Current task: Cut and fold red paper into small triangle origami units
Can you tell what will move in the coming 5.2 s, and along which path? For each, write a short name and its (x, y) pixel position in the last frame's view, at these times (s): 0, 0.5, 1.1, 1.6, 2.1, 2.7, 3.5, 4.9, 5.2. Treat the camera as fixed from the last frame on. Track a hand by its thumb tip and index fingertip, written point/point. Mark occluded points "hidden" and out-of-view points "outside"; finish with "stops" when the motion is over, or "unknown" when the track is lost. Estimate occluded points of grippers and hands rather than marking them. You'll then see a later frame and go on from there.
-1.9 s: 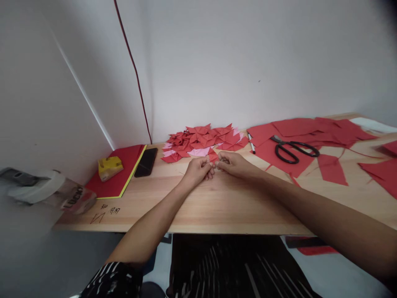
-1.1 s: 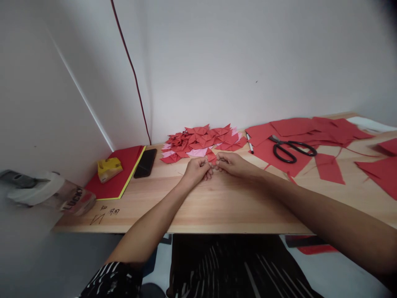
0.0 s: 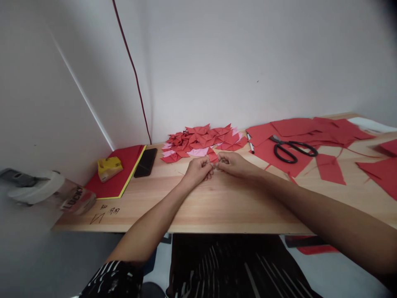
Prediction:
left hand: (213, 166)/(211, 170) (214, 165)/(210, 169) (213, 163)/(209, 168) (215, 164)/(209, 168) (210, 160)/(207, 161) (210, 164)/(210, 162) (205, 161)/(205, 154) (209, 165)/(214, 161) (207, 164)/(213, 160)
right hand: (216, 165)/(222, 165) (217, 165)/(222, 165) (216, 164)/(220, 165) (216, 165)/(220, 165) (215, 163)/(219, 165) (218, 155)/(212, 151) (219, 160)/(218, 152) (239, 138)/(239, 141) (242, 135)/(245, 132)

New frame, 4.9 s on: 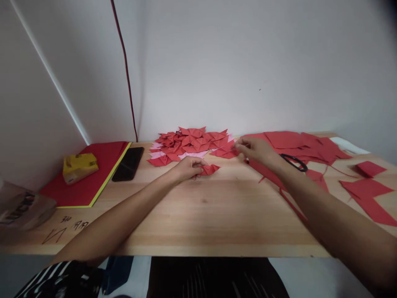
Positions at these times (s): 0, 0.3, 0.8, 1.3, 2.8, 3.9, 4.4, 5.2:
white pen with black end: hidden (246, 154) (250, 129) (234, 155) (233, 164) stops
left hand: (203, 173)/(208, 168) (201, 171)/(208, 167) (201, 170)/(208, 167) (200, 169)/(208, 167) (205, 166)/(209, 169) (204, 167)/(208, 171) (207, 165)/(209, 171) (204, 167)/(208, 171)
right hand: (236, 146)/(235, 149) (237, 142)/(240, 139) (235, 135)/(233, 134) (226, 150)/(217, 162) (215, 165)/(214, 167) stops

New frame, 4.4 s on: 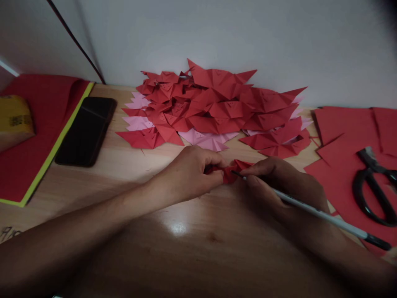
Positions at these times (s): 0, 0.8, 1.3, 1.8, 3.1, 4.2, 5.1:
white pen with black end: (312, 210) (311, 210) (311, 209) (321, 205) (306, 205) stops
left hand: (233, 176)/(231, 183) (225, 175)/(231, 182) (230, 175)/(231, 182) (222, 177)/(231, 180) (220, 178)/(231, 180) (223, 178)/(233, 180) (219, 177)/(232, 180)

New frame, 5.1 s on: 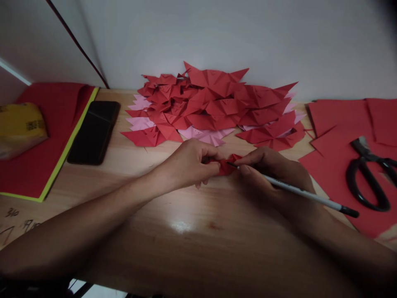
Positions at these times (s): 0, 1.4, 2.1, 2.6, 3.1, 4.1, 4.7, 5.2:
small red origami piece: (228, 165) (229, 164) (229, 164) (229, 164) (229, 164) (229, 171) (244, 160) (242, 157)
white pen with black end: (293, 189) (296, 190) (294, 190) (294, 189) (295, 188) (272, 187) (338, 180) (320, 183)
left hand: (217, 170)/(229, 172) (215, 171)/(228, 170) (216, 170)/(228, 170) (215, 170)/(228, 170) (215, 170)/(228, 171) (229, 172)/(231, 170) (242, 158)/(242, 160) (242, 158)/(243, 158)
right hand: (240, 166)/(240, 169) (241, 167)/(241, 170) (240, 168)/(239, 170) (239, 167)/(240, 169) (242, 167)/(243, 170) (240, 161)/(238, 158) (282, 145)/(270, 149) (264, 155)/(261, 163)

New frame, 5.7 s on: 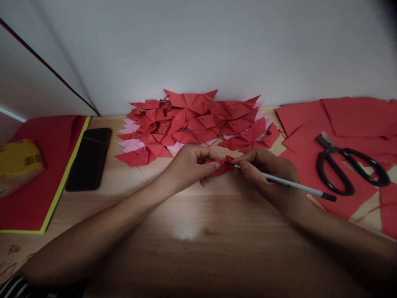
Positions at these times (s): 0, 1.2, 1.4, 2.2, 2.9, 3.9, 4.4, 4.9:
right hand: (239, 164)/(241, 172) (236, 165)/(237, 166) (235, 166)/(237, 171) stops

